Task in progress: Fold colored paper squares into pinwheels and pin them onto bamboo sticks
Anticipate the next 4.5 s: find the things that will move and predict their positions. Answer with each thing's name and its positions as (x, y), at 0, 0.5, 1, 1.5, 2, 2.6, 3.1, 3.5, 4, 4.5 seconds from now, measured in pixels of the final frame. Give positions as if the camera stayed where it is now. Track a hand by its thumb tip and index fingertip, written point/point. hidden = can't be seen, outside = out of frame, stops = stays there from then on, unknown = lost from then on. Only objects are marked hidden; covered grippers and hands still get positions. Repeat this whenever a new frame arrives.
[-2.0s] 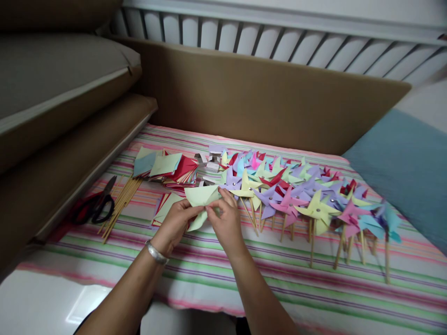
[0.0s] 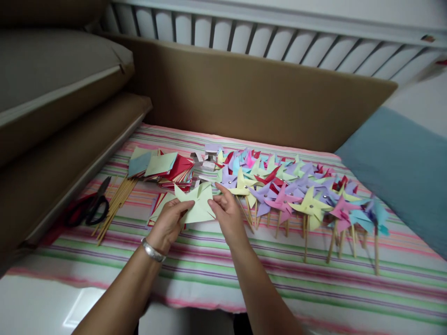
light green paper pinwheel: (195, 203) (185, 201) (195, 205) (195, 206) (198, 210) (202, 223) (206, 208) (202, 206) (177, 199) (183, 200)
left hand: (197, 202)/(196, 201) (189, 200)/(190, 199) (201, 208)/(200, 206) (200, 210)/(200, 208) (198, 215)/(199, 213) (202, 228)/(205, 227) (207, 208)/(207, 204) (203, 206)/(204, 202) (180, 197)/(180, 196) (186, 200)/(188, 198)
right hand: (211, 201)/(214, 184) (201, 213)/(194, 213) (201, 209)/(201, 210) (202, 209)/(202, 210) (205, 209)/(208, 192) (206, 225)/(198, 212) (208, 206)/(211, 198) (205, 204)/(207, 195) (199, 214)/(189, 207) (196, 215)/(191, 212)

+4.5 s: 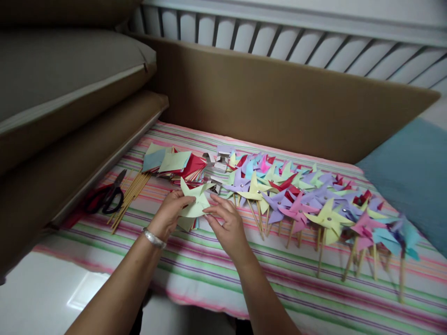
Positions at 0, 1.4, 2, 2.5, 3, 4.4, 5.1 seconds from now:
light green paper pinwheel: (196, 198) (207, 205) (208, 204) (170, 189) (144, 182) (180, 191) (192, 196)
left hand: (199, 198)/(200, 197) (212, 209)/(211, 206) (213, 209)/(213, 206) (175, 191)/(175, 186) (145, 185)/(147, 177) (184, 194)/(183, 189) (196, 197)/(194, 195)
right hand: (208, 215)/(203, 211) (213, 209)/(212, 209) (211, 209)/(212, 209) (221, 206)/(219, 202) (206, 185)/(210, 184) (221, 219)/(213, 217) (212, 219)/(211, 221)

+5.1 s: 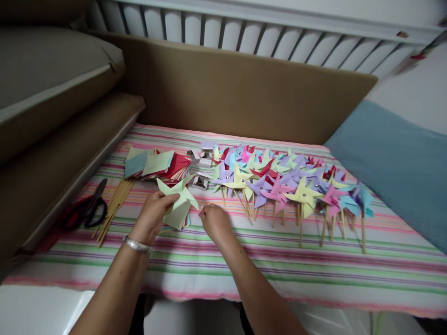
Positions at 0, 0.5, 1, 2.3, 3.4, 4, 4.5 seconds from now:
light green paper pinwheel: (179, 195) (182, 195) (190, 196) (196, 199) stops
left hand: (182, 195)/(181, 194) (184, 196)/(183, 197) (195, 198)/(193, 194) (202, 200)/(202, 196) (207, 204)/(207, 197) stops
right hand: (203, 214)/(202, 216) (210, 220)/(203, 221) (204, 203)/(202, 204) (203, 202)/(201, 202) (206, 201)/(207, 202) stops

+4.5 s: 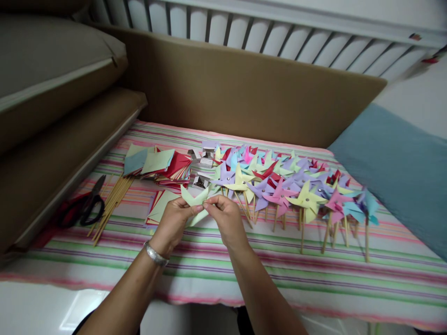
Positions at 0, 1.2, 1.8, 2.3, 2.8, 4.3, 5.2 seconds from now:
light green paper pinwheel: (197, 203) (173, 217) (132, 207) (148, 218) (245, 223) (257, 219) (257, 218)
bamboo stick: hidden hidden hidden (193, 193) (241, 208) (254, 207) (252, 207)
left hand: (205, 206)/(204, 199) (168, 219)/(179, 205) (125, 211)/(144, 197) (146, 215)/(149, 213) (241, 218)/(244, 220) (247, 212)/(252, 211) (247, 212)/(252, 210)

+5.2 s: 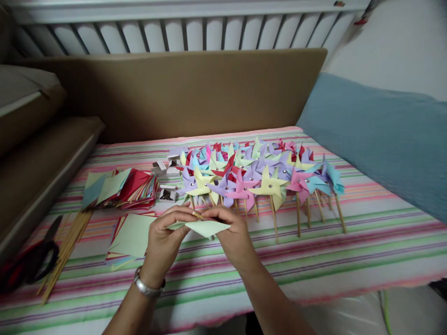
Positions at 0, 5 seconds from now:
light green paper pinwheel: (205, 227) (330, 187)
bamboo stick: (200, 216) (331, 222)
left hand: (194, 223)/(197, 221) outside/(113, 331)
right hand: (205, 219)/(201, 218) (345, 266)/(326, 251)

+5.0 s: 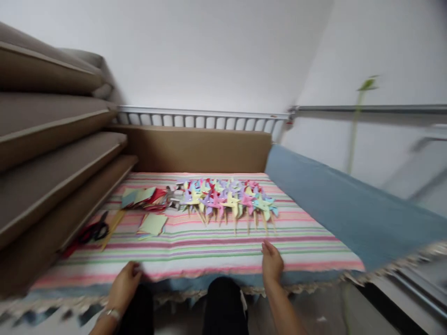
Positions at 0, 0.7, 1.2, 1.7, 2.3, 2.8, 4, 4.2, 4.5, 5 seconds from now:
light green paper square: (154, 223) (153, 222) (156, 218) hidden hidden (149, 224) (144, 220) (180, 246) (194, 269) (173, 291)
red paper square: hidden hidden hidden (149, 215) (142, 210) hidden (147, 230) stops
left hand: (141, 269)/(140, 266) (156, 237)/(153, 227) (153, 229)/(152, 225) (145, 215)/(147, 215) (135, 213)/(139, 212) (149, 237)/(155, 237) (142, 217)/(142, 220) (168, 238)/(166, 242) (182, 254)/(180, 254) (145, 270)/(177, 286)
right hand: (262, 241)/(259, 238) (213, 259)/(210, 259) (220, 259)/(216, 259) (217, 258)/(214, 257) (189, 250)/(188, 249) (186, 261)/(185, 260) (180, 243)/(181, 240) (197, 240)/(194, 236) (204, 256)/(200, 252) (187, 288)/(184, 290)

